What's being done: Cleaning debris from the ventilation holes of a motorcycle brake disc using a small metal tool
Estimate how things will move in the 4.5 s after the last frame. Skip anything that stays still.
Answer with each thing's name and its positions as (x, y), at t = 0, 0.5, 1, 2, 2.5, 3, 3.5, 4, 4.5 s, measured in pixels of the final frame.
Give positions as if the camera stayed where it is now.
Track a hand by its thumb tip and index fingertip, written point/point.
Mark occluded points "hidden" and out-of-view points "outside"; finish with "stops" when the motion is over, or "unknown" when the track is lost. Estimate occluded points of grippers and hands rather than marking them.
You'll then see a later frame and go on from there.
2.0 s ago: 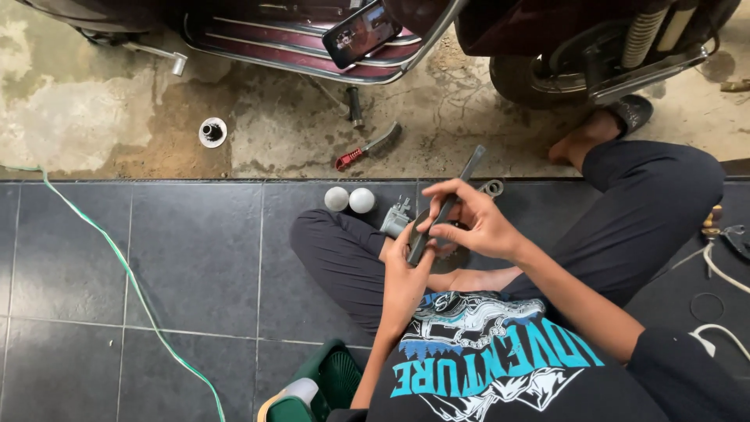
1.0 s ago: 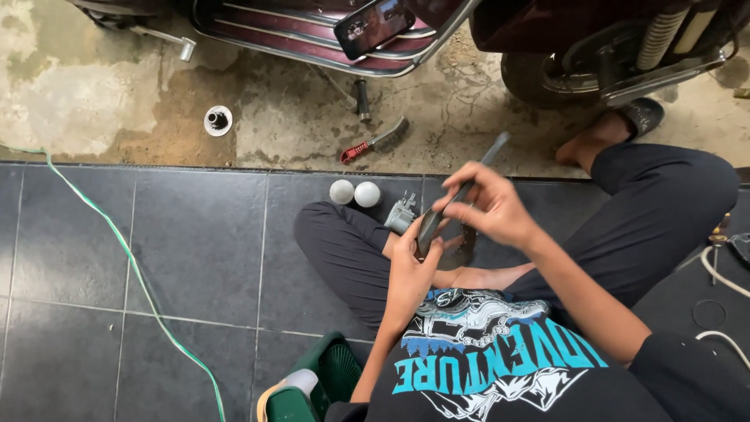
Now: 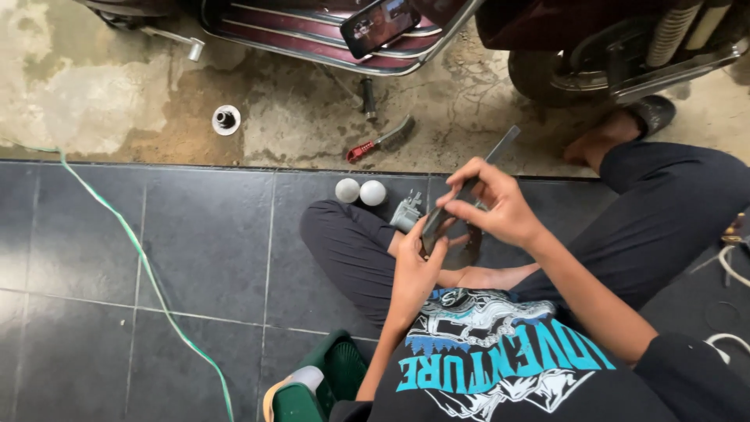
flat metal file: (471, 183) (470, 182) (458, 202) (481, 180) (466, 205) (480, 188) (483, 183) (468, 200) (469, 193)
right hand: (449, 208)/(448, 184) (447, 211)/(446, 186) (438, 225)/(436, 199) (454, 210)/(457, 186) (448, 223)/(446, 200) (456, 215)/(457, 190) (458, 212)/(458, 190) (452, 221)/(450, 198) (447, 216)/(446, 193)

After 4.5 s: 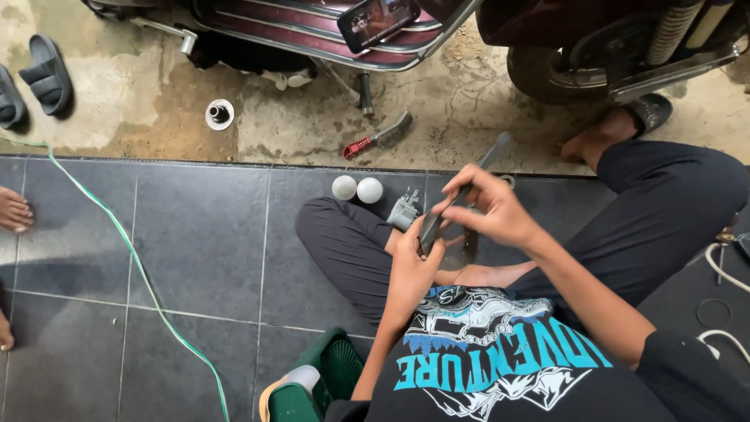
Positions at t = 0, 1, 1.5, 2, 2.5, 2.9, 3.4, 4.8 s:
flat metal file: (465, 190) (461, 200) (463, 193) (475, 174) (457, 199) (464, 181) (456, 201) (471, 185)
right hand: (443, 214)/(443, 190) (447, 220)/(445, 200) (446, 212)/(446, 194) (449, 201)/(449, 186) (440, 215)/(439, 203) (441, 208)/(440, 196) (437, 218)/(438, 206) (449, 207)/(449, 192)

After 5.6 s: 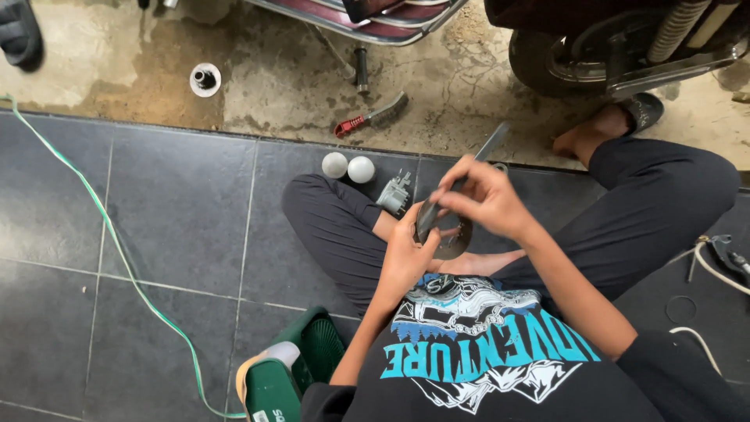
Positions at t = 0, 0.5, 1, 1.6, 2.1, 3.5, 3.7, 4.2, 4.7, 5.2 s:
flat metal file: (462, 181) (456, 189) (472, 185) (478, 180) (475, 179) (472, 191) (477, 182) (485, 169) (467, 190) (469, 186)
left hand: (438, 230)/(438, 201) (437, 231)/(439, 205) (446, 234)/(449, 208) (448, 232)/(451, 207) (448, 234)/(450, 208) (448, 235)/(450, 209) (452, 235)/(453, 209) (447, 233)/(450, 207) stops
right hand: (441, 199)/(441, 184) (438, 206)/(437, 191) (450, 202)/(451, 186) (454, 197)/(457, 181) (452, 199)/(456, 186) (451, 205)/(454, 191) (455, 199)/(457, 185) (456, 193)/(459, 178) (445, 205)/(447, 191) (445, 201)/(447, 188)

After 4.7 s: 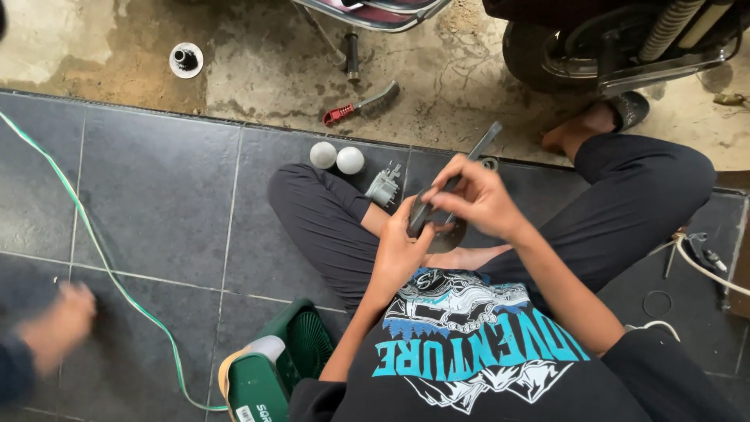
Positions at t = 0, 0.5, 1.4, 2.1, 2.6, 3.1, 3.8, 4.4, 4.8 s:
flat metal file: (456, 178) (459, 175) (457, 180) (469, 162) (457, 178) (459, 179) (459, 172) (471, 167) (466, 174)

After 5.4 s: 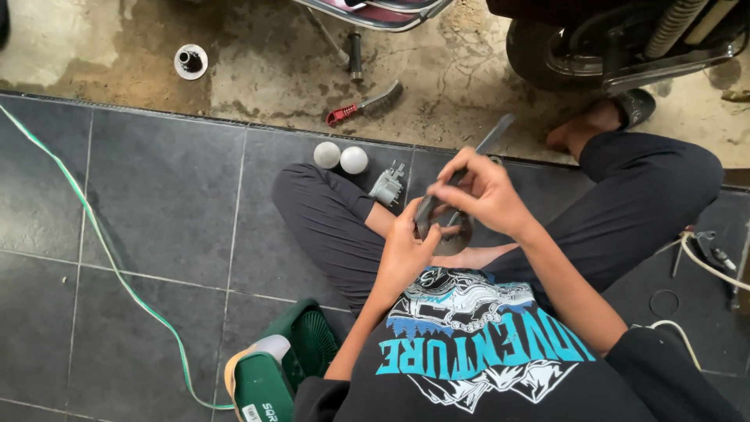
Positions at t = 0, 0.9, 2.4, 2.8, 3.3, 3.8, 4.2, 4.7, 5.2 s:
flat metal file: (463, 170) (462, 177) (492, 166) (485, 168) (480, 170) (468, 176) (469, 175) (460, 174) (480, 151)
ring-shaped metal disc: (443, 223) (443, 223) (443, 214) (438, 209) (439, 214) (441, 212) (438, 212) stops
left hand: (439, 226)/(439, 199) (441, 226)/(443, 197) (433, 208)/(427, 194) (431, 205)/(424, 195) (434, 209)/(424, 204) (440, 209)/(429, 207) (433, 210)/(417, 192) (434, 201)/(421, 205) (427, 205)/(421, 210)
right hand: (440, 188)/(442, 174) (441, 190)/(443, 175) (458, 181)/(477, 155) (445, 186)/(461, 169) (445, 193)/(458, 177) (441, 195)/(452, 178) (441, 193)/(450, 182) (433, 193)/(442, 182) (443, 178)/(451, 167)

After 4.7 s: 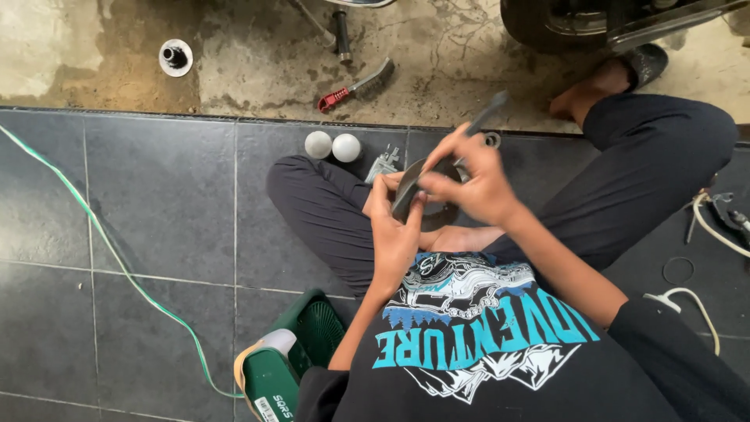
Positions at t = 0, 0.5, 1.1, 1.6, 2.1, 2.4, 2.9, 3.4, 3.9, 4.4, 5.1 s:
flat metal file: (451, 155) (472, 128) (462, 134) (449, 145) (462, 125) (453, 139) (448, 143) (450, 133) (436, 145) (443, 124) (416, 147)
ring-shaped metal disc: (427, 196) (428, 191) (423, 191) (418, 190) (424, 186) (425, 188) (425, 187) (422, 190) (421, 188) (411, 189) (408, 184)
left hand: (425, 185)/(411, 190) (417, 189)/(411, 195) (418, 185)/(407, 191) (409, 185)/(399, 191) (418, 180)/(408, 183) (419, 184)/(408, 189) (418, 181)/(409, 186) (415, 184)/(406, 194) (414, 182)/(402, 191) (400, 185)/(390, 193) (399, 178)/(392, 192)
right hand: (424, 176)/(433, 164) (434, 159)/(442, 147) (426, 159)/(432, 149) (418, 164)/(426, 154) (426, 152)/(433, 141) (422, 163)/(432, 155) (421, 159)/(429, 150) (418, 156)/(426, 146) (408, 164)/(415, 151) (402, 154)/(411, 140) (388, 168)/(396, 153)

